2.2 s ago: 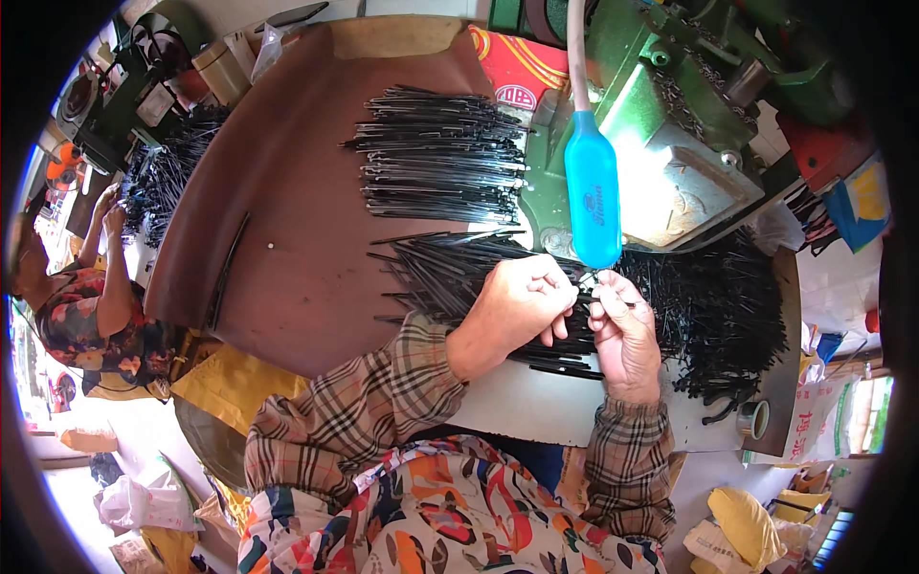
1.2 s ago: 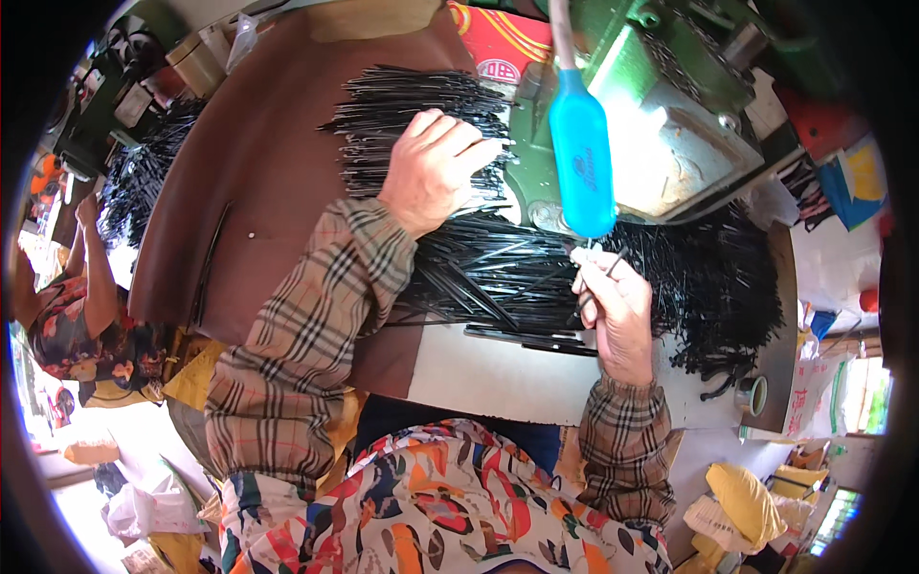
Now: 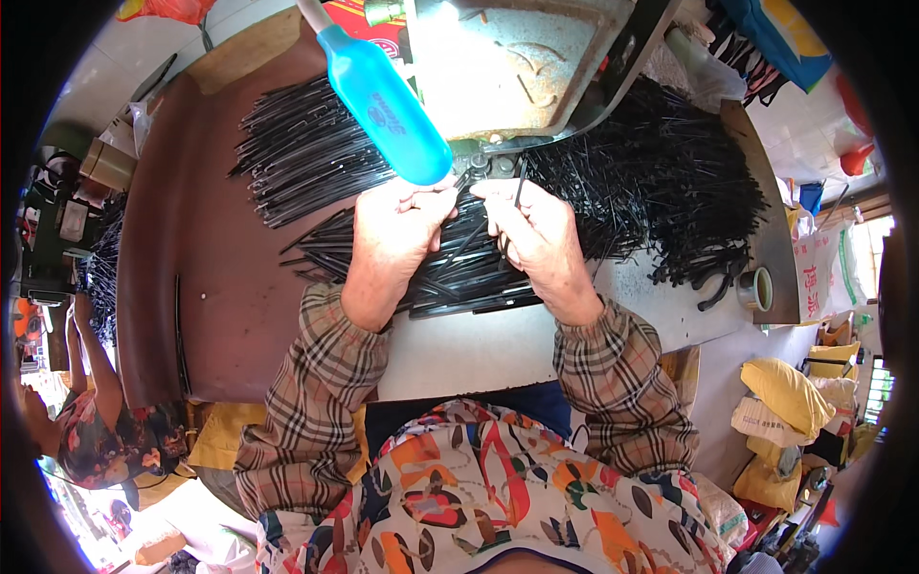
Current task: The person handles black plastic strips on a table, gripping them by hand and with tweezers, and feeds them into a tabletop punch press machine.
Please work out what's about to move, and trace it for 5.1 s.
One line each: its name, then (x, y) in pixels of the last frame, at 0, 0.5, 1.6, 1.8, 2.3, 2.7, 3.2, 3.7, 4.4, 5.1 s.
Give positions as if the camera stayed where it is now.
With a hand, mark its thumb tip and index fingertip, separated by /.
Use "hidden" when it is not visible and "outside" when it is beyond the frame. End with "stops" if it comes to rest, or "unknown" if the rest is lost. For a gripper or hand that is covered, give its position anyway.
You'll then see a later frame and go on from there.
short thin black strip: (514, 210) (516, 206) (517, 192) (515, 191) (511, 198) (538, 181) (534, 157) (540, 158) (533, 164) (608, 260)
left hand: (453, 191)/(457, 183) (456, 199)/(457, 182) (450, 202)/(474, 174) (450, 200)/(470, 171) (428, 211)/(436, 209) (452, 190)/(447, 208) (453, 162)/(449, 170) (449, 160)/(448, 170) (454, 154)/(440, 174) (481, 259)/(514, 245)
right hand: (491, 202)/(477, 196) (492, 199)/(478, 195) (504, 187)/(484, 186) (500, 185)/(481, 186) (517, 174)/(511, 181) (520, 170)/(524, 173) (526, 151)/(521, 148) (530, 150)/(526, 146) (533, 159)/(532, 155) (588, 269)/(595, 260)

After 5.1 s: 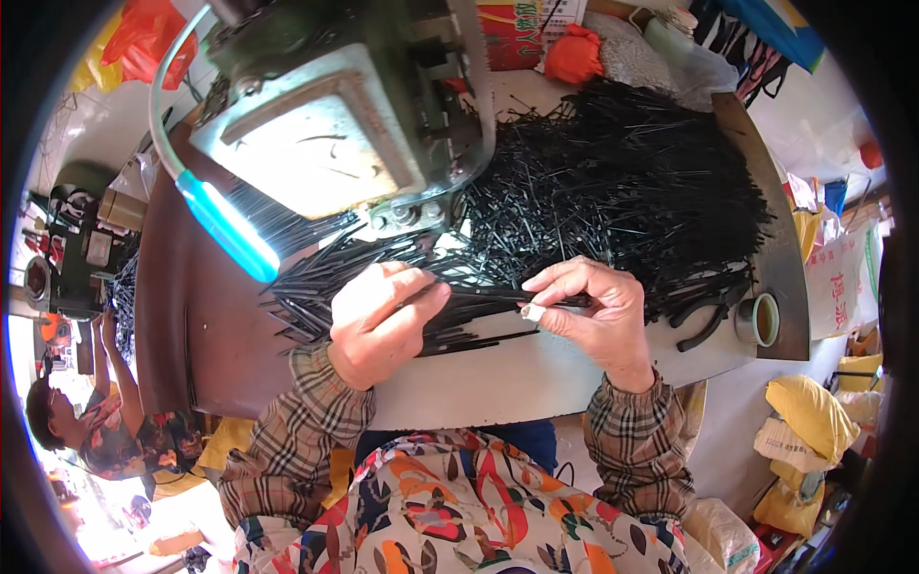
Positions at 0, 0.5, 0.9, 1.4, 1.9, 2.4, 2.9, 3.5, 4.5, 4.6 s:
forked black plastic strip: (467, 297) (360, 302) (366, 354) (327, 352) (377, 326) (374, 332) (379, 356) (396, 363) (386, 301) (390, 298)
long thin black rod: hidden hidden hidden hidden (461, 351) (445, 325) (441, 331) (447, 325) (419, 320) (424, 319)
left hand: (416, 304)/(440, 292) (384, 332)/(368, 300) (312, 308)/(365, 285) (309, 305)/(324, 272) (393, 255)/(402, 230) (396, 256)/(404, 242) (408, 260)/(414, 230) (420, 241)/(422, 209) (393, 315)/(407, 294) (397, 312)/(411, 291)
right hand: (529, 311)/(536, 302) (503, 320)/(492, 308) (513, 299)/(510, 283) (598, 209)/(584, 191) (405, 248)/(410, 243) (416, 241)/(419, 238) (417, 240)/(418, 245) (426, 215)/(422, 228) (418, 229)/(417, 236) (419, 228)/(419, 232)

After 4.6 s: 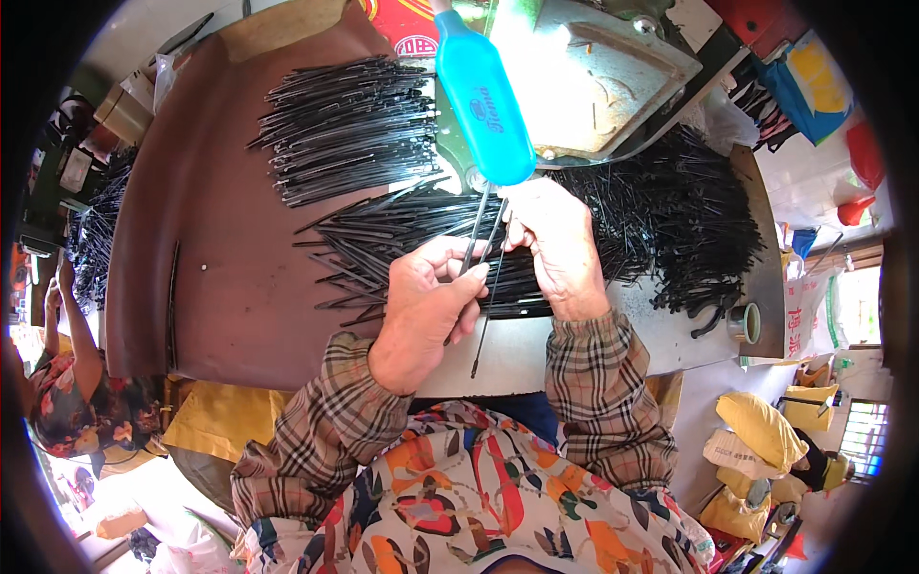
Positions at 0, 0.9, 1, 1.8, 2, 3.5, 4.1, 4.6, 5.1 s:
forked black plastic strip: (470, 255) (472, 254) (474, 254) (475, 231) (444, 259) (515, 310) (498, 325) (467, 304) (483, 245)
long thin black rod: (494, 283) (493, 274) (497, 275) (503, 284) (472, 299) (557, 308) stops
left hand: (483, 270)/(488, 253) (488, 259)/(497, 249) (489, 261)/(498, 252) (489, 278)/(491, 274) (458, 299)/(457, 289) (496, 339)/(510, 322) (476, 328)/(485, 325) (447, 322)/(468, 297) (463, 263)/(482, 236)
right hand: (515, 192)/(510, 197) (517, 188)/(507, 197) (519, 189)/(507, 201) (528, 205)/(519, 209) (485, 221)/(480, 226) (556, 334)/(565, 319) (618, 306)/(618, 292) (611, 289)/(603, 279) (574, 220)/(579, 203)

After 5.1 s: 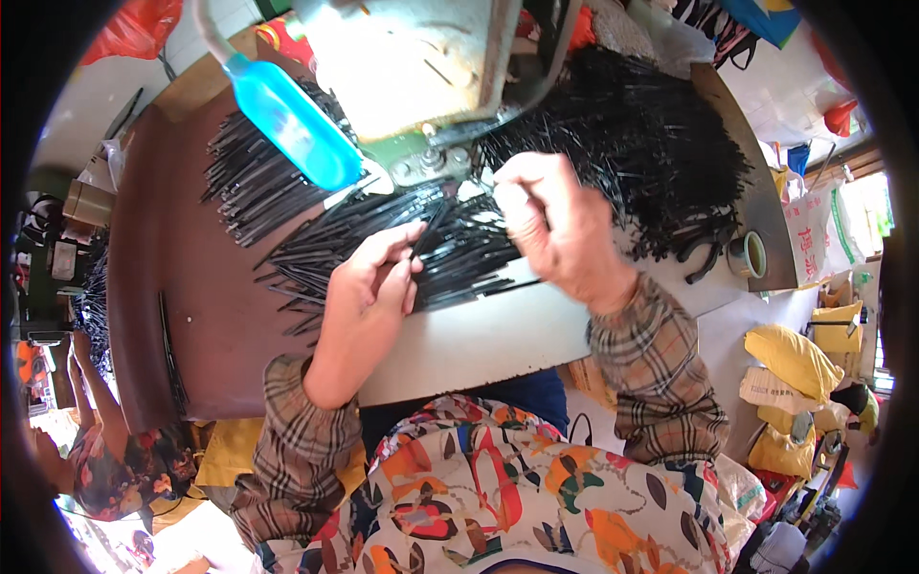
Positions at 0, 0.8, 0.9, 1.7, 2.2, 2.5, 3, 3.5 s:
left hand: (407, 265)/(421, 232) (394, 220)/(396, 217) (394, 225)/(404, 201) (395, 203)/(408, 177) (396, 217)/(421, 170) (394, 213)/(420, 169) (413, 196)/(417, 178) (426, 218)/(417, 221)
right hand: (504, 192)/(503, 173) (457, 188)/(442, 171) (455, 191)/(444, 175) (454, 183)/(446, 182) (463, 179)/(456, 184) (465, 177)/(462, 177) (463, 187)/(454, 183) (489, 205)/(486, 206)

